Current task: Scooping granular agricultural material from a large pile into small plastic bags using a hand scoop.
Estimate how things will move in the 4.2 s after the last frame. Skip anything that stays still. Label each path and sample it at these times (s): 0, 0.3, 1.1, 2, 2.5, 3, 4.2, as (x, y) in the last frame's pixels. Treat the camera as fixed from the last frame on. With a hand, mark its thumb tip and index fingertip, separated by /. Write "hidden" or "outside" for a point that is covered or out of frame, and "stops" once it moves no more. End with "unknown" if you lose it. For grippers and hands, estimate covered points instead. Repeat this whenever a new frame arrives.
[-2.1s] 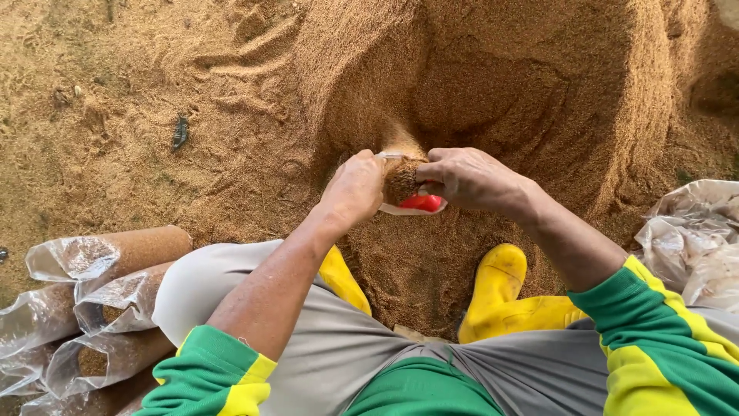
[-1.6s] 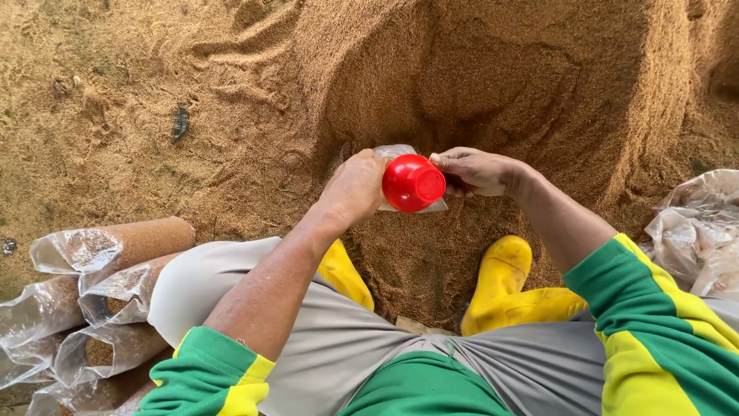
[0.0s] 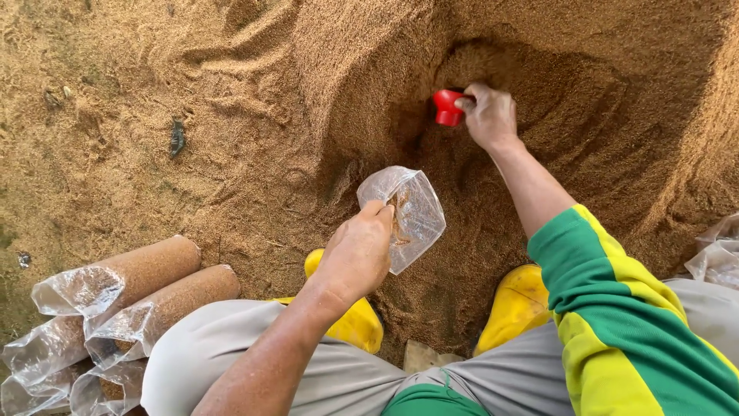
red plastic scoop: (448, 106) (484, 104) (432, 289) (420, 219) (457, 171) (489, 246) (489, 246)
clear plastic bag of granules: (404, 216) (402, 221) (395, 221) (402, 239) (402, 233) (396, 229) (448, 248)
left hand: (366, 238)/(386, 218) (368, 236)/(381, 212) (359, 225)/(369, 207) (361, 234)/(379, 215) (361, 234)/(379, 210) (361, 219)/(371, 205) (404, 250)/(400, 255)
right hand: (458, 101)/(462, 102) (484, 99)/(496, 95) (461, 232)/(449, 224) (462, 176)/(451, 197) (477, 158)/(478, 162) (419, 213)/(441, 210) (494, 242)/(497, 248)

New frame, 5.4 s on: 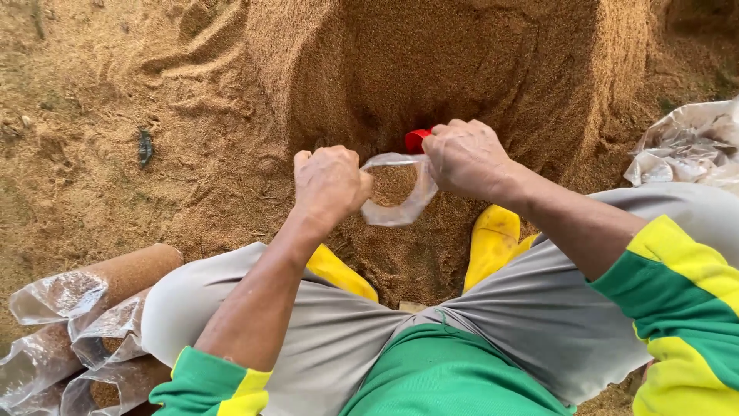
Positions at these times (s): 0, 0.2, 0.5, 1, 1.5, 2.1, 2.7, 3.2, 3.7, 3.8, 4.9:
red plastic scoop: (417, 140) (417, 140) (417, 140) (417, 140) (417, 140) (405, 127) (419, 47) (437, 40) (415, 69) (396, 106) (345, 201)
clear plastic bag of granules: (396, 188) (396, 192) (401, 181) (394, 174) (373, 178) (372, 182) (365, 177) (365, 177) (364, 190) (366, 190) (357, 185)
left hand: (356, 173)/(352, 176) (365, 172)/(353, 166) (364, 171)/(353, 167) (366, 162)/(352, 170) (337, 176)/(329, 175) (344, 163)/(328, 167) (339, 161)/(322, 161) (332, 170)/(321, 172) (328, 163)/(316, 173) (332, 167)/(313, 169) (329, 168)/(325, 182)
right hand: (432, 158)/(440, 160) (420, 156)/(432, 153) (418, 148)/(430, 148) (420, 158)/(424, 151) (454, 131)/(430, 131) (411, 137)/(417, 141) (427, 63)/(430, 70) (435, 59)/(444, 61) (431, 78)/(433, 77) (415, 103)/(414, 100) (377, 197)/(372, 187)

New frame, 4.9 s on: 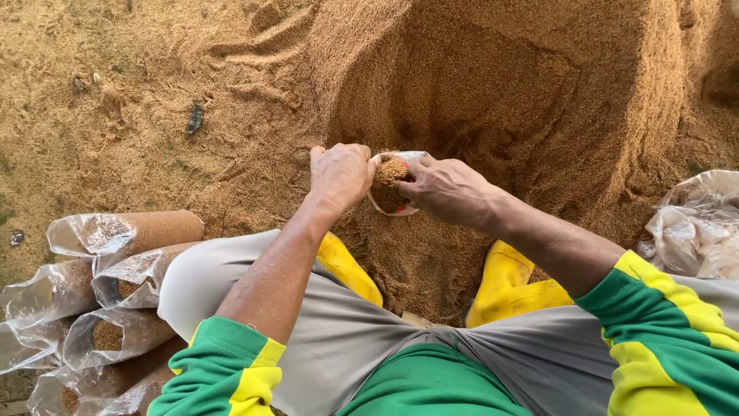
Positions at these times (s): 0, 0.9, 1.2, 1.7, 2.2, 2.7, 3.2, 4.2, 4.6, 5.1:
red plastic scoop: (395, 187) (440, 157) (478, 124) (507, 117) (513, 84) (534, 79) (475, 108) (396, 208) (390, 192) (456, 85)
clear plastic bag of granules: (395, 184) (408, 201) (404, 195) (406, 189) (402, 188) (403, 196) (401, 196) (389, 192) (400, 192) (399, 193)
left hand: (374, 161)/(367, 174) (381, 168)/(369, 171) (377, 167)/(367, 174) (381, 170)/(368, 172) (384, 172)/(368, 172) (382, 178)/(368, 179) (391, 156)/(384, 165) (380, 156)/(373, 162) (376, 158)/(369, 161) (383, 164)/(367, 151)
right hand: (414, 198)/(410, 187) (440, 127)/(450, 165) (483, 128)/(474, 136) (507, 120)/(506, 126) (514, 92)/(515, 96) (528, 85)/(535, 85) (487, 109)/(486, 102) (415, 191)/(416, 193) (410, 158)/(420, 189) (478, 98)/(459, 103)

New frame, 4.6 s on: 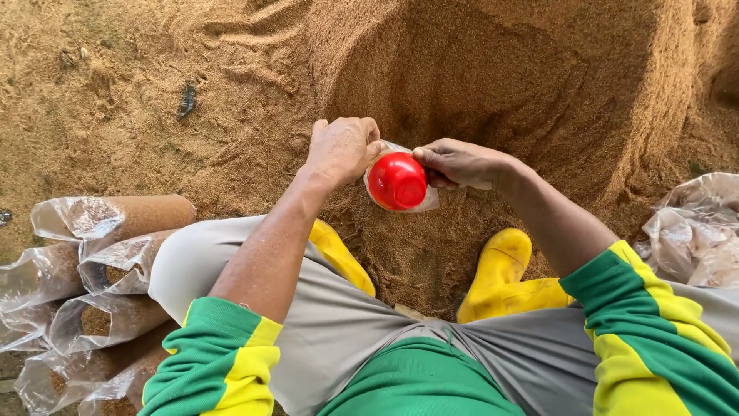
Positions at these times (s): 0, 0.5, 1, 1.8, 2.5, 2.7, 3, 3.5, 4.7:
red plastic scoop: (397, 181) (460, 76) (400, 140) (406, 93) (451, 87) (452, 97) (426, 152) (412, 200) (415, 168)
left hand: (380, 146)/(372, 149) (388, 153)/(371, 139) (386, 162)/(371, 149) (390, 161)/(375, 148) (383, 169)/(370, 158) (378, 157)/(367, 149) (371, 158)/(357, 150) (374, 162)/(360, 155) (384, 158)/(365, 160)
right hand: (415, 148)/(424, 180) (490, 87)/(469, 92) (413, 136)/(412, 143) (410, 86)/(414, 92) (458, 94)/(465, 90) (465, 97)/(469, 93) (448, 145)/(442, 138) (420, 182)/(414, 185) (430, 139)/(438, 162)

